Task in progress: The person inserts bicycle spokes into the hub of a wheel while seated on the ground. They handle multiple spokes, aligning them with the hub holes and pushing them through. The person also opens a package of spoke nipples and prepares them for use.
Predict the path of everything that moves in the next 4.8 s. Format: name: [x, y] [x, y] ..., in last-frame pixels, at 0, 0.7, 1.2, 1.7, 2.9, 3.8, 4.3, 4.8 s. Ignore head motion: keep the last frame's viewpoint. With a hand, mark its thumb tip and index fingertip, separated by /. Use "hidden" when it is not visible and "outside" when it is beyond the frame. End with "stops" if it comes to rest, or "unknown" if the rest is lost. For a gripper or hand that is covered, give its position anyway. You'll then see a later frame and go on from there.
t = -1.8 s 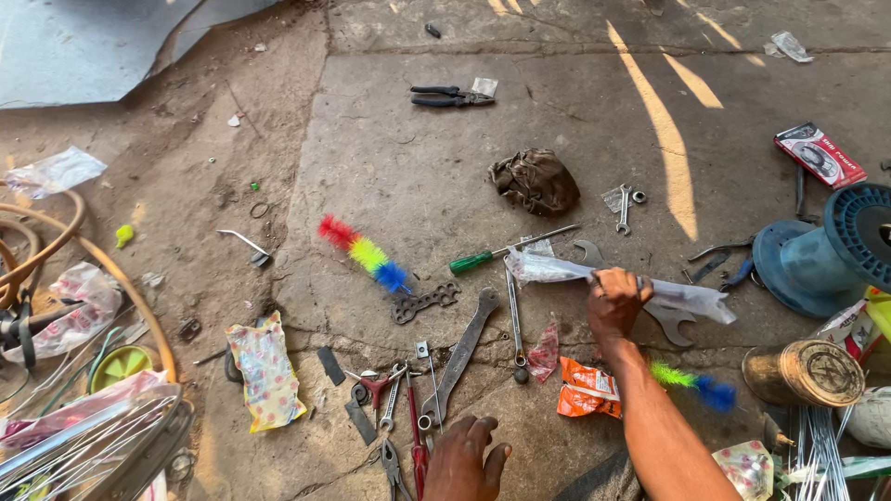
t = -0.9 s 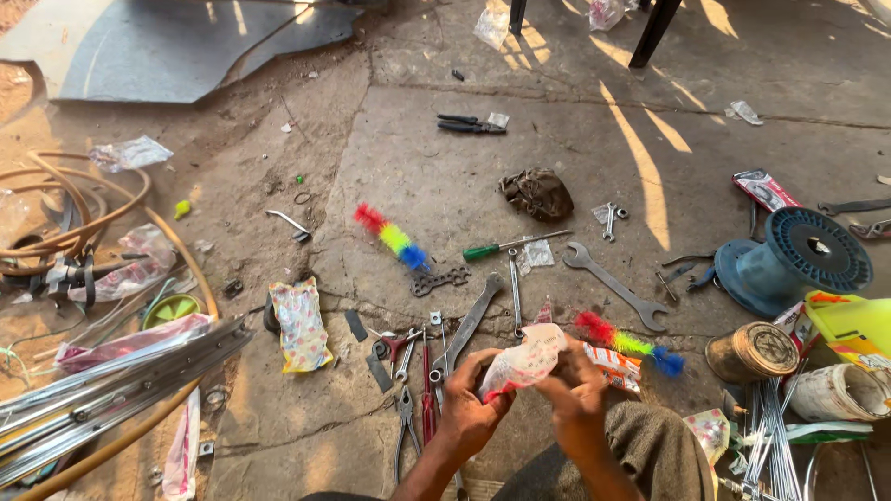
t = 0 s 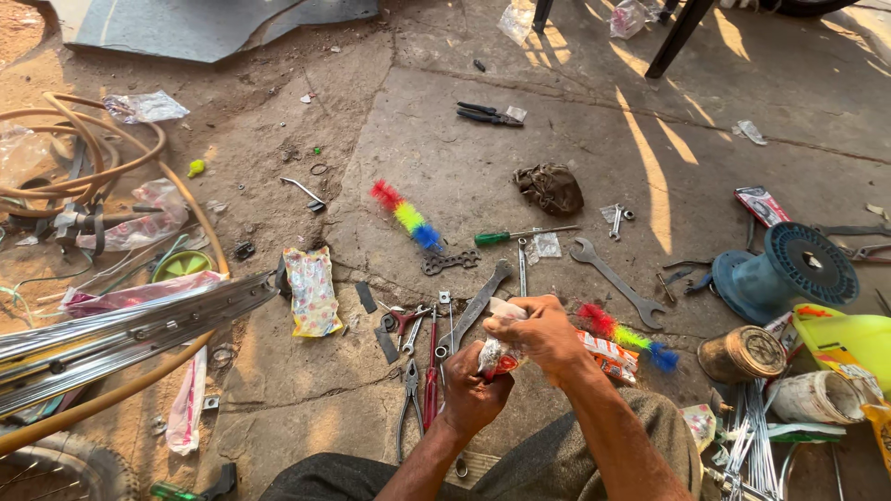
bundle of metal bicycle spokes: [494, 355] [513, 421] [497, 374] [470, 368] [479, 356] [549, 325] [604, 333] [540, 347]
long plastic sleeve with red print: [497, 342] [487, 415] [497, 373] [470, 374] [483, 369] [504, 334] [427, 319] [404, 325]
left hand: [505, 363]/[498, 361] [543, 417]/[528, 411] [501, 364]/[504, 361] [491, 357]/[474, 360] [507, 351]/[483, 355] [449, 322]/[456, 328] [362, 319]/[369, 327] [492, 373]/[473, 340]
right hand: [488, 324]/[504, 338] [493, 388]/[486, 373] [513, 377]/[495, 352] [476, 398]/[481, 390] [487, 371]/[499, 355] [635, 305]/[605, 305] [689, 317]/[659, 312] [576, 294]/[558, 307]

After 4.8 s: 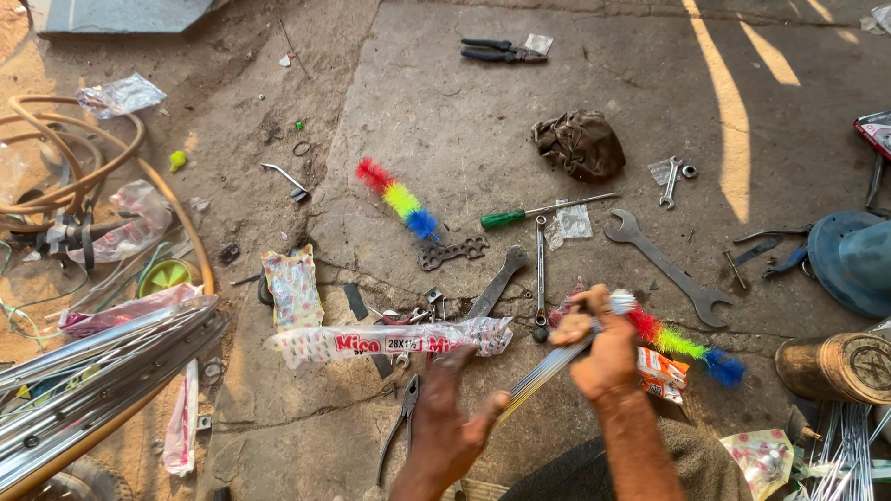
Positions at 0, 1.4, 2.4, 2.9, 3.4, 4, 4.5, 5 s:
bundle of metal bicycle spokes: [560, 356] [419, 361] [430, 355] [456, 363] [413, 334] [418, 342] [483, 390] [489, 396]
long plastic sleeve with red print: [390, 341] [466, 338] [576, 227] [175, 457] [252, 485] stops
left hand: [495, 395]/[472, 355] [435, 344]/[434, 342] [447, 337]/[445, 340] [469, 340]/[475, 343] [401, 320]/[425, 328] [409, 326]/[428, 332] [475, 344]/[497, 351] [495, 362]/[512, 360]
right hand: [606, 290]/[583, 306] [563, 307]/[577, 290] [556, 305]/[559, 299] [342, 494]/[335, 483] [502, 367]/[505, 356] [447, 375]/[455, 376] [530, 342]/[532, 334] [508, 350]/[494, 335]

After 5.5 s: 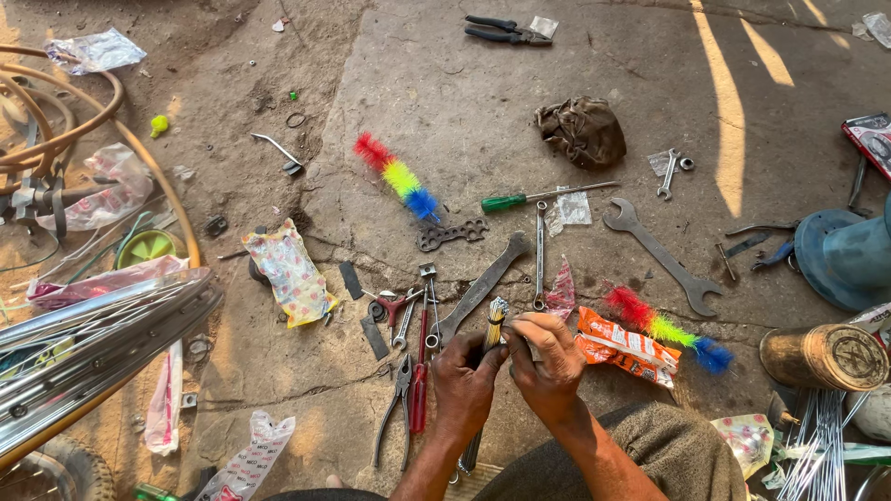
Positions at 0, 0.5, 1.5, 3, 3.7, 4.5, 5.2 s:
bundle of metal bicycle spokes: [487, 362] [499, 359] [487, 355] [491, 396] [470, 386] [476, 383] [479, 386]
thin black rubber band: hidden hidden [498, 348] [519, 331] [514, 283] [508, 228] [508, 228]
left hand: [501, 348]/[494, 345] [511, 355]/[501, 358] [502, 349]/[486, 325] [523, 374]/[520, 377] [485, 345]/[471, 305] [489, 345]/[483, 335] [497, 352]/[488, 341]
right hand: [504, 332]/[513, 319] [519, 345]/[521, 337] [506, 353]/[508, 343] [521, 311]/[522, 313] [494, 334]/[479, 330] [493, 332]/[492, 326] [495, 334]/[496, 331]

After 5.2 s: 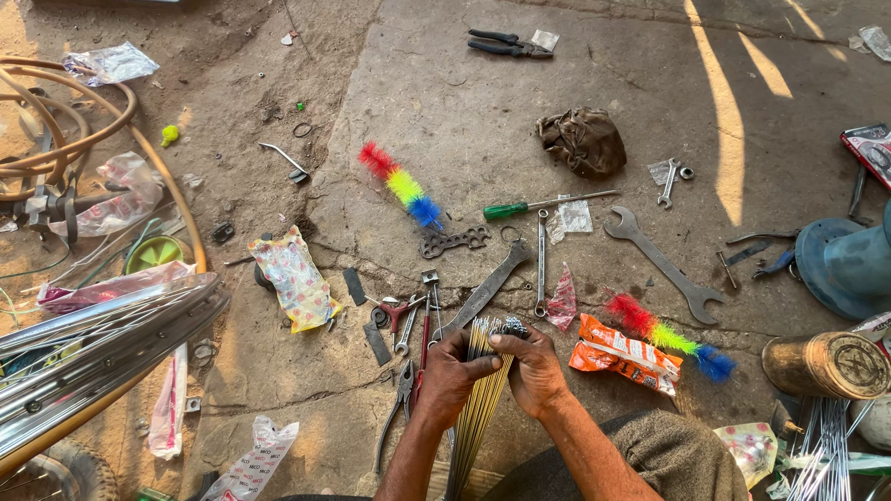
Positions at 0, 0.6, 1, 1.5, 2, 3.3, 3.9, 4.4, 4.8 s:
bundle of metal bicycle spokes: [480, 392] [490, 385] [490, 382] [487, 382] [483, 379] [483, 380] [491, 371] [495, 360] [493, 362]
left hand: [498, 358]/[490, 347] [497, 354]/[494, 354] [498, 355]/[489, 349] [504, 362]/[487, 337] [498, 357]/[483, 340] [498, 356]/[478, 340] [500, 350]/[489, 330] [497, 339]/[486, 326] [496, 333]/[487, 327]
right hand: [496, 340]/[497, 338] [522, 306]/[508, 310] [535, 309]/[515, 308] [512, 329]/[504, 312] [504, 330]/[502, 321] [501, 331]/[507, 320] [504, 325]/[509, 310] [514, 314]/[515, 303] [516, 312]/[511, 304]

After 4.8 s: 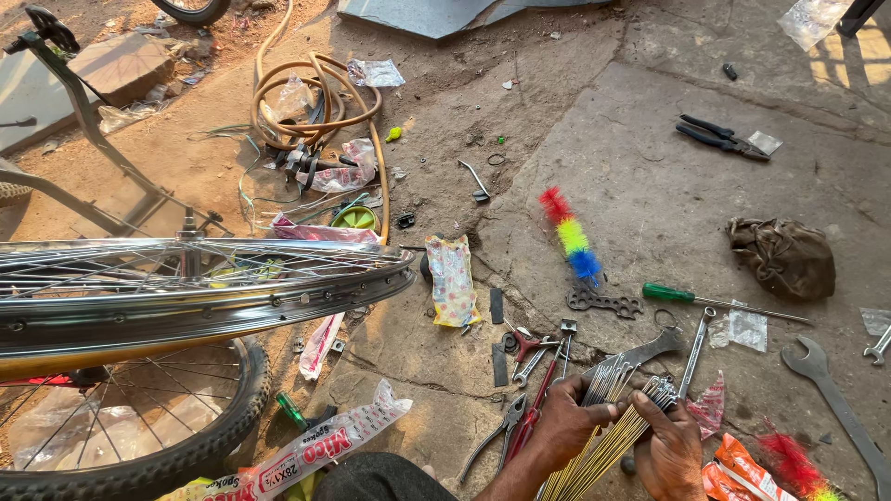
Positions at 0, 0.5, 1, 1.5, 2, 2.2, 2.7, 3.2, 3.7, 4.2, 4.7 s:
bundle of metal bicycle spokes: [601, 436] [584, 443] [587, 445] [587, 442] [597, 437] [597, 434] [600, 437] [582, 443] [581, 448] [584, 447] [585, 442]
left hand: [619, 408]/[609, 398] [585, 410]/[591, 401] [598, 417]/[599, 404] [601, 418]/[598, 402] [607, 418]/[602, 402] [606, 417]/[600, 402] [610, 417]/[604, 400] [603, 417]/[595, 400] [598, 417]/[591, 399] [605, 426]/[600, 409] [599, 418]/[596, 401]
right hand: [644, 398]/[639, 388] [620, 406]/[623, 391] [613, 403]/[624, 390] [618, 401]/[622, 392] [620, 401]/[626, 388] [625, 400]/[628, 387] [625, 400]/[632, 390] [615, 403]/[624, 390] stops

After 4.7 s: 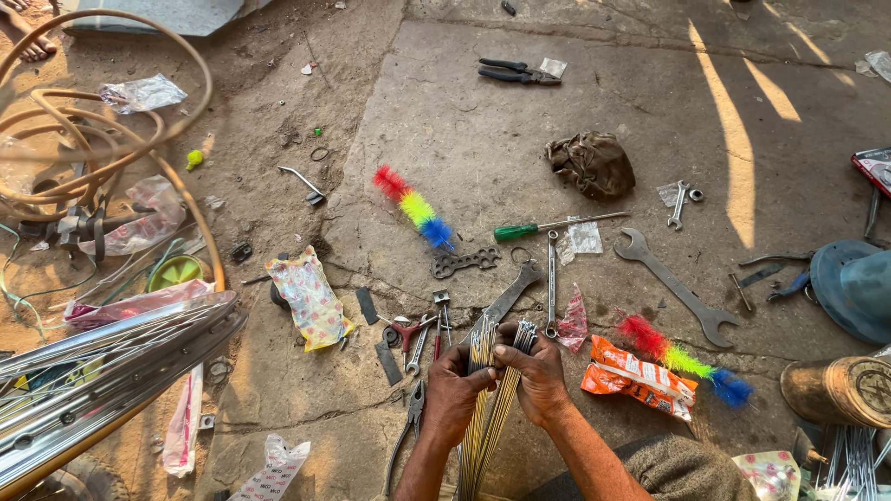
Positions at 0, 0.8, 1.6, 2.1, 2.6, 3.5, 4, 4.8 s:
bundle of metal bicycle spokes: [490, 397] [500, 370] [495, 390] [491, 390] [492, 390] [506, 328] [508, 347] [506, 362]
left hand: [495, 369]/[488, 355] [502, 362]/[498, 347] [494, 361]/[496, 356] [493, 362]/[492, 357] [495, 364]/[492, 356] [506, 345]/[498, 325] [505, 352]/[497, 336] [506, 358]/[499, 345]
right hand: [500, 349]/[503, 332] [511, 333]/[507, 323] [502, 338]/[506, 323] [497, 342]/[502, 327] [497, 346]/[504, 326] [491, 315]/[497, 293] [504, 326]/[508, 307] [501, 333]/[503, 310]

